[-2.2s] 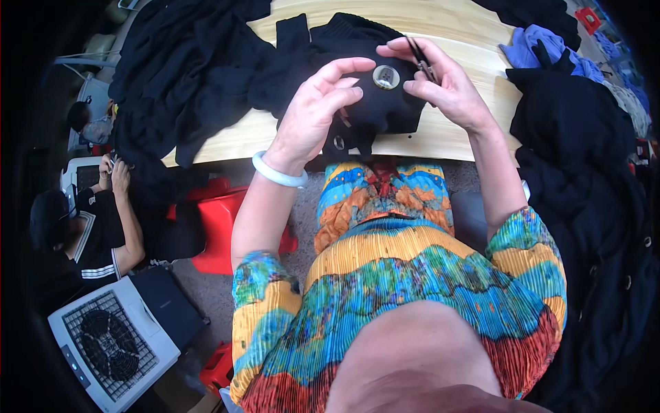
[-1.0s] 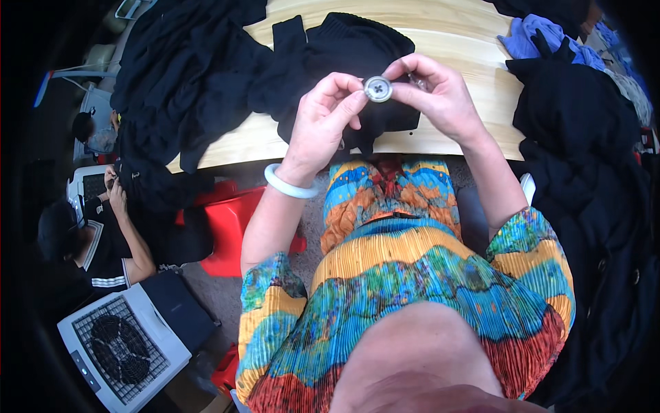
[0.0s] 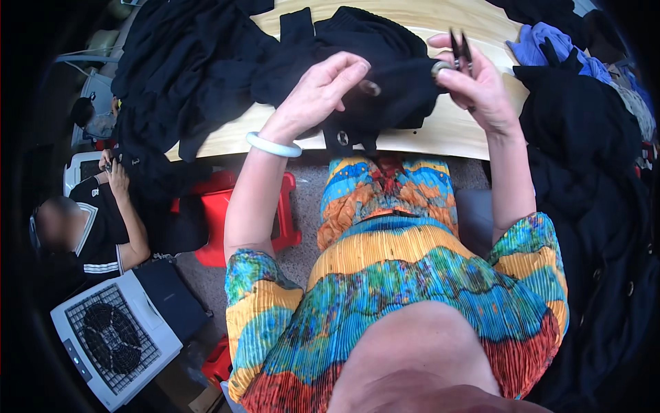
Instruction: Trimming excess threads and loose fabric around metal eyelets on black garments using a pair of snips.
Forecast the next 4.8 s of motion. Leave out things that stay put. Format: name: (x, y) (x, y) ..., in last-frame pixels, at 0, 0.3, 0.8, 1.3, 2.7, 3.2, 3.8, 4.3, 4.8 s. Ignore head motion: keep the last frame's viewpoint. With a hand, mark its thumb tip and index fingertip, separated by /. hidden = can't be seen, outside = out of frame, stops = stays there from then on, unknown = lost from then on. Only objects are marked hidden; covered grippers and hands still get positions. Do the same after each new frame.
metal thread snips: (462, 57) (486, 35) (414, 74) (414, 57) (419, 68) (412, 77) (403, 88) (402, 94) (397, 92)
black buttoned cardigan: (366, 67) (375, 69) (367, 72) (336, 59) (356, 72) (365, 65) (353, 61) stops
left hand: (363, 69)/(368, 69) (370, 93)/(386, 61) (360, 78)/(371, 64) (387, 83)/(374, 67) (373, 83)/(369, 92) (377, 78)/(383, 82) (388, 78)/(389, 80) (392, 88)/(387, 91) (383, 87)/(380, 91)
right hand: (440, 71)/(432, 42) (465, 46)/(455, 23) (398, 86)/(379, 56) (390, 68)/(391, 58) (401, 79)/(398, 63) (397, 108)/(395, 117) (409, 88)/(400, 103) (405, 90)/(400, 103) (399, 89)/(394, 101)

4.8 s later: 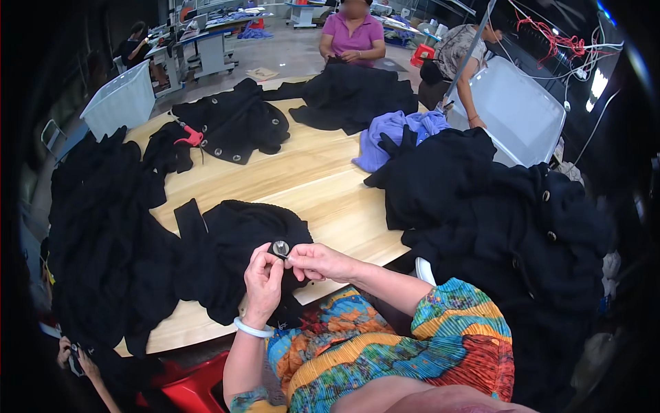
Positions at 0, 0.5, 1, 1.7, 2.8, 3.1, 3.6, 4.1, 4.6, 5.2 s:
metal thread snips: (290, 260) (286, 239) (308, 241) (335, 220) (295, 240) (295, 228) (298, 231) (301, 230) (300, 230) (308, 239)
black buttoned cardigan: (247, 248) (245, 245) (259, 248) (268, 255) (258, 263) (256, 260) stops
left hand: (278, 260)/(278, 264) (273, 255)/(273, 260) (246, 241)/(251, 246) (281, 276)/(277, 253) (267, 268)/(275, 249) (257, 257)/(254, 254) (274, 257)/(268, 249) (273, 257)/(276, 259) (275, 259)/(274, 259) (266, 256)/(271, 257)
right hand: (290, 259)/(291, 268) (293, 243)/(288, 247) (299, 257)/(289, 232) (323, 238)/(313, 217) (297, 257)/(275, 238) (289, 249)/(277, 237) (288, 253)/(284, 239) (294, 248)/(286, 236) (290, 250)/(284, 236) (311, 244)/(304, 238)

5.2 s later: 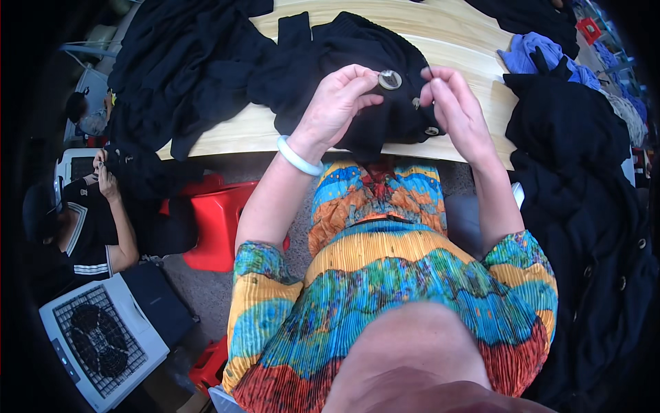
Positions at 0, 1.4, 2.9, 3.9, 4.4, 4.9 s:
metal thread snips: (430, 78) (458, 65) (426, 74) (400, 108) (409, 95) (424, 82)
black buttoned cardigan: (353, 70) (374, 79) (360, 70) (357, 70) (353, 66) (355, 64)
left hand: (372, 74)/(377, 78) (361, 58)/(366, 52) (391, 90)/(385, 83) (379, 77)/(381, 82) (387, 81)/(389, 85) (378, 80)/(380, 83)
right hand: (434, 84)/(425, 77) (437, 79)/(436, 52) (403, 87)/(406, 74) (411, 111)/(397, 115) (414, 97)/(399, 105) (421, 89)/(414, 92)

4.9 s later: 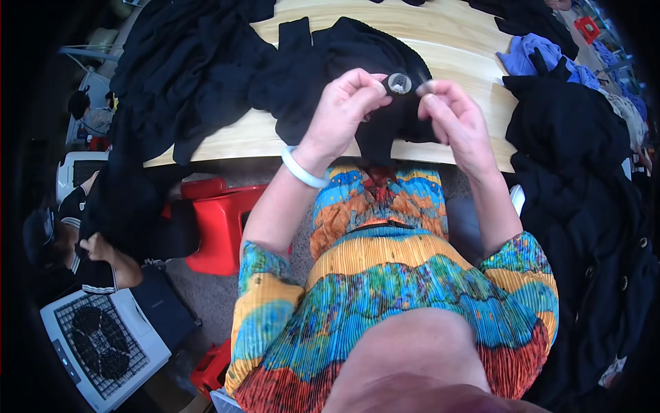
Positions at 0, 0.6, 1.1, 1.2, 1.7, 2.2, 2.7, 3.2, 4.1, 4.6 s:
metal thread snips: (426, 88) (464, 69) (456, 77) (439, 90) (430, 76) (450, 76) (423, 104) (425, 101) (432, 89) (555, 12)
black buttoned cardigan: (356, 70) (371, 77) (366, 78) (366, 77) (362, 72) (363, 72) (360, 69) (360, 70) (348, 94) (428, 80)
left hand: (379, 86)/(381, 89) (345, 80)/(353, 75) (368, 85)/(378, 73) (372, 87)/(379, 75) (396, 108)/(394, 92) (385, 88)/(390, 87) (404, 85)/(404, 84) (405, 89)/(403, 91) (224, 131)/(225, 131) (386, 82)/(349, 31)
right hand: (423, 96)/(416, 99) (441, 77)/(448, 58) (433, 88)/(437, 51) (418, 97)/(415, 58) (425, 96)/(409, 75) (434, 80)/(431, 65) (433, 106)/(413, 118) (429, 102)/(414, 115) (420, 92)/(430, 79) (526, 5)/outside

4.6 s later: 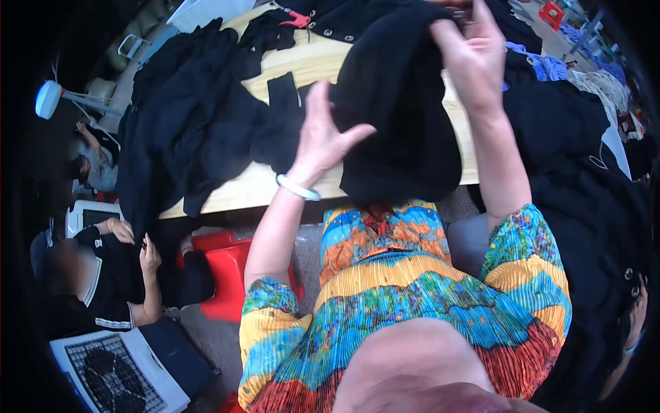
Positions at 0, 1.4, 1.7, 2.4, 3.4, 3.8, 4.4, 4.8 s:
metal thread snips: (463, 14) hidden hidden hidden (365, 128) (370, 132) (364, 131) (358, 123)
black buttoned cardigan: (397, 114) (356, 37) (428, 9) (414, 47) stops
left hand: (362, 122)/(324, 84) (299, 51)/(307, 40) outside (226, 126)/(218, 125) (174, 83)/(169, 83) (174, 76)/(164, 85) (179, 87)/(182, 85) (178, 99)/(178, 103)

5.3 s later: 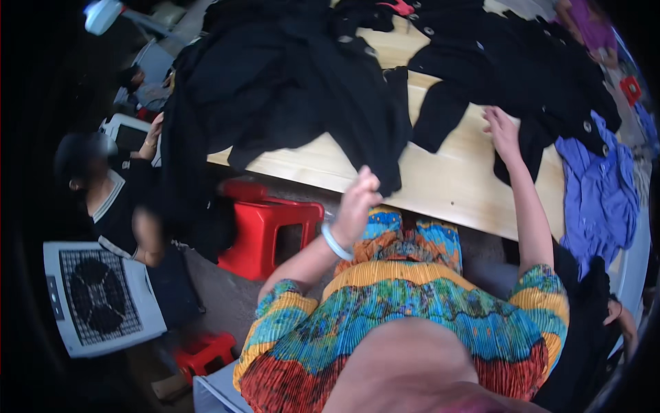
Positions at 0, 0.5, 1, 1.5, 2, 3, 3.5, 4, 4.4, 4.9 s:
metal thread snips: (436, 105) (439, 82) (440, 82) (441, 83) (443, 84) (426, 137) (429, 140) (431, 141) (426, 150) (420, 162)
black buttoned cardigan: (356, 103) (399, 142) (428, 84) (405, 117) (381, 139) (380, 138) (384, 140) (392, 142) (393, 151) (401, 150)
left hand: (374, 195)/(365, 195) (399, 203)/(390, 194) (416, 103)/(397, 85) (371, 156)/(380, 141) (325, 128)/(338, 103) (391, 163)/(382, 138) (391, 157)/(391, 145) (384, 149)/(386, 152) (384, 137)/(390, 138) (402, 146)/(403, 147)
right hand: (483, 109)/(480, 107) (428, 86)/(434, 85) (473, 24)/(474, 5) (400, 150)/(397, 132) (414, 116)/(395, 99) (406, 154)/(409, 148) (415, 153)/(421, 151) (415, 154)/(412, 147) (445, 161)/(436, 156) (425, 165)/(412, 175)

